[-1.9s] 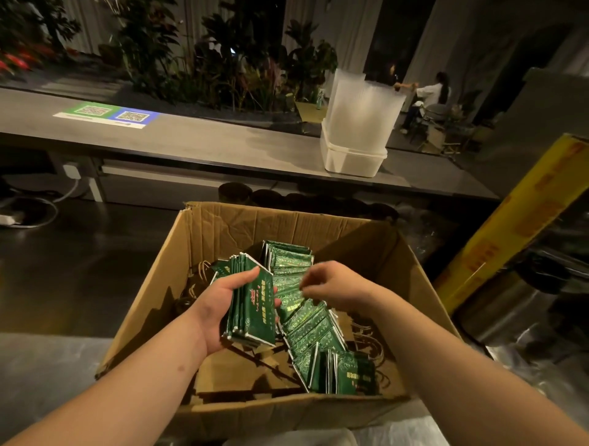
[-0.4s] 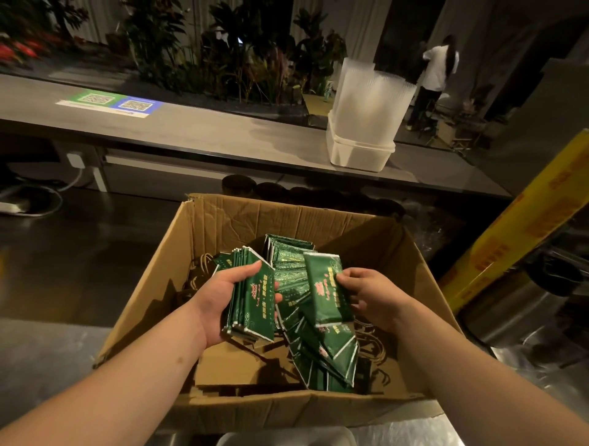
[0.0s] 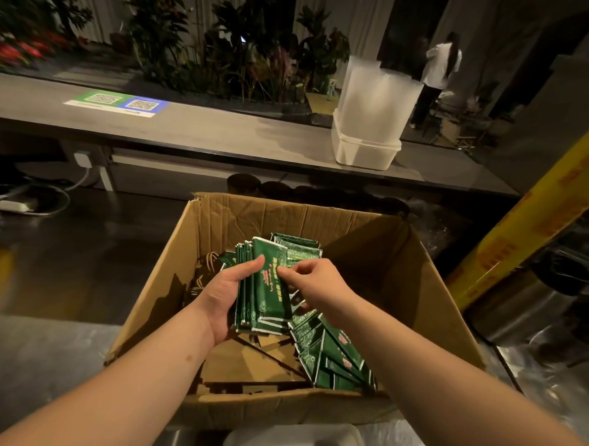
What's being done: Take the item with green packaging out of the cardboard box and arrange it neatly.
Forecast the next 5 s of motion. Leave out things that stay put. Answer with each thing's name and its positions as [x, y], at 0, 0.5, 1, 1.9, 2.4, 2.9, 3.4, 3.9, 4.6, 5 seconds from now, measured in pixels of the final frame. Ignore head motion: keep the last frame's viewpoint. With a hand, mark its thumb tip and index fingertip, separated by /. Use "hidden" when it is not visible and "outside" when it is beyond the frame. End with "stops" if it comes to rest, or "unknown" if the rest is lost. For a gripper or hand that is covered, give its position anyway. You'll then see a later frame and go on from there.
stack of green packets: [261, 286] [260, 285] [259, 285] [258, 286] [261, 287] [284, 299] outside outside outside outside
left hand: [266, 259]/[284, 272] [260, 257]/[277, 265] [260, 258]/[275, 265] [259, 258]/[276, 264] [272, 257]/[281, 271] [306, 268]/[319, 287] outside outside outside outside/[234, 437]
right hand: [278, 266]/[282, 284] [385, 347]/[380, 324] [386, 344]/[377, 317] [365, 324]/[354, 315] [298, 276]/[292, 273] [303, 272]/[292, 289] outside outside outside outside

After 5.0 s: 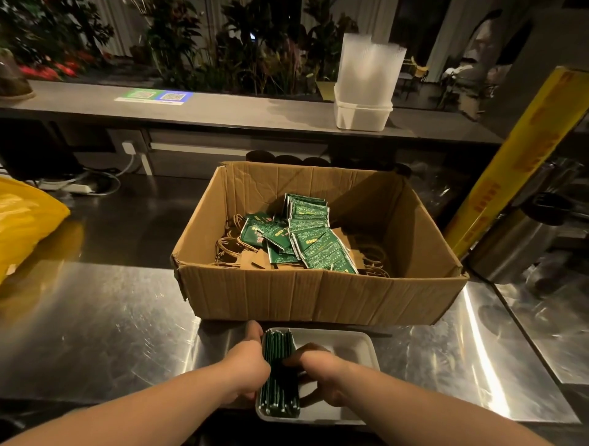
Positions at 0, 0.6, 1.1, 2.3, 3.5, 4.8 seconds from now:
stack of green packets: [279, 375] [281, 373] [283, 374] [279, 311] stops
stack of green packets: hidden hidden hidden [346, 268] [291, 224] [289, 221]
left hand: [258, 367]/[262, 332] [274, 384]/[262, 338] [282, 340]/[273, 331] [300, 231]/[301, 232] [296, 196]/[310, 214] [290, 200]/[304, 215]
right hand: [286, 363]/[286, 360] [284, 359]/[292, 353] [296, 339]/[295, 340] [355, 262]/[350, 257] [342, 234]/[345, 232] [345, 277]/[342, 270]

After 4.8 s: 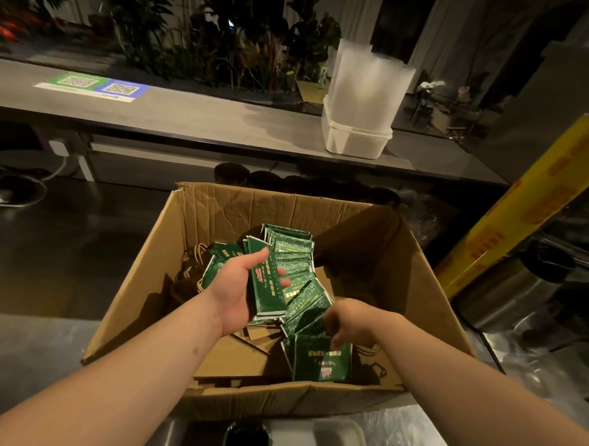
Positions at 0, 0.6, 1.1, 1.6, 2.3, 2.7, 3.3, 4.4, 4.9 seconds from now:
left hand: [267, 251]/[285, 270] [249, 235]/[290, 260] [272, 254]/[291, 271] [260, 250]/[279, 265] [277, 265]/[286, 275] [268, 273]/[284, 276] [266, 262]/[287, 271] [262, 251]/[275, 260] [264, 244]/[283, 262]
right hand: [331, 342]/[327, 330] [307, 282]/[313, 284] [281, 280]/[288, 286] [319, 333]/[314, 323] [282, 289]/[291, 288] [340, 343]/[328, 321] [329, 279]/[335, 278] [336, 325]/[333, 316] [280, 276]/[288, 272]

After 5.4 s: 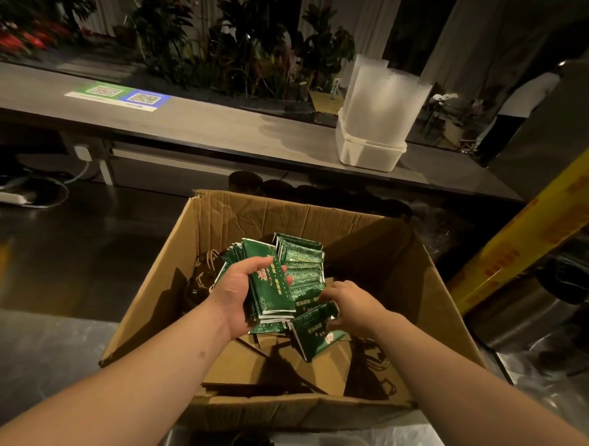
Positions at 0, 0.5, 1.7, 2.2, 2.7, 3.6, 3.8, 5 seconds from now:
stack of green packets: [268, 280] [267, 281] [339, 422] outside outside outside outside hidden
left hand: [275, 261]/[287, 270] [274, 260]/[288, 270] [379, 419]/[390, 433] outside outside [321, 292]/[321, 295] [282, 282]/[283, 286] [257, 247]/[280, 260]
right hand: [324, 324]/[317, 298] [335, 309]/[327, 295] [360, 429]/[365, 412] outside outside [345, 347]/[343, 343] [337, 300]/[335, 289] [308, 316]/[308, 288]

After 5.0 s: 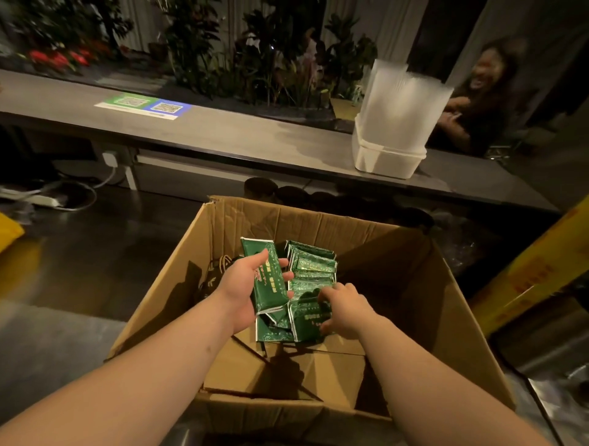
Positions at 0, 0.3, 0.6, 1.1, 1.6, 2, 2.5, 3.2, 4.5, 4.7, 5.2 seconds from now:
left hand: [266, 254]/[289, 267] [267, 254]/[277, 268] [278, 253]/[297, 271] [278, 274]/[296, 279] [271, 258]/[284, 274] [273, 250]/[293, 271] [274, 282]/[296, 274] [263, 259]/[278, 267] [247, 234]/[276, 255] [245, 234]/[278, 259] [277, 253]/[295, 268]
right hand: [318, 327]/[319, 297] [325, 307]/[322, 296] [321, 275]/[319, 273] [294, 274]/[299, 292] [316, 324]/[320, 298] [327, 270]/[330, 264] [315, 267]/[320, 265] [326, 306]/[326, 301] [325, 295]/[327, 287] [326, 269]/[321, 268] [287, 262]/[280, 267]

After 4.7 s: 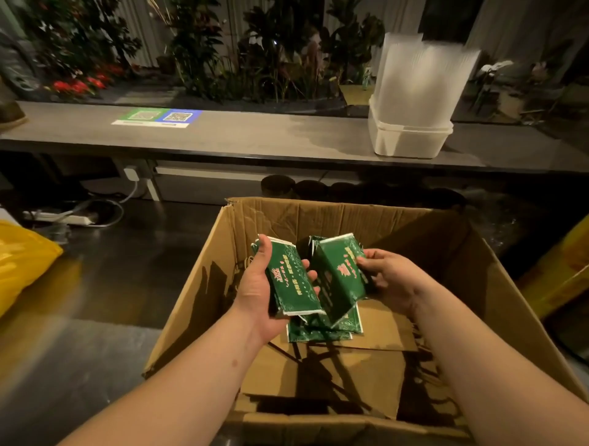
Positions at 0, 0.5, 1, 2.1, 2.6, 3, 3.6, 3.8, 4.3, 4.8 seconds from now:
stack of green packets: [290, 277] [303, 279] [292, 281] [294, 277] [271, 267] [274, 271] [297, 280] [314, 278] [424, 429] outside
left hand: [267, 235]/[303, 258] [302, 251]/[322, 265] [284, 237]/[304, 257] [288, 247]/[312, 258] [264, 240]/[282, 244] [272, 245]/[291, 252] [298, 248]/[319, 266] [322, 237]/[329, 254] [458, 401]/[433, 367] outside
right hand: [355, 263]/[349, 263] [313, 260]/[306, 265] [359, 262]/[357, 250] [297, 260]/[308, 266] [313, 326]/[301, 292] [338, 263]/[336, 266] [304, 257]/[300, 261] [322, 269]/[323, 253] [438, 436]/[438, 398] outside

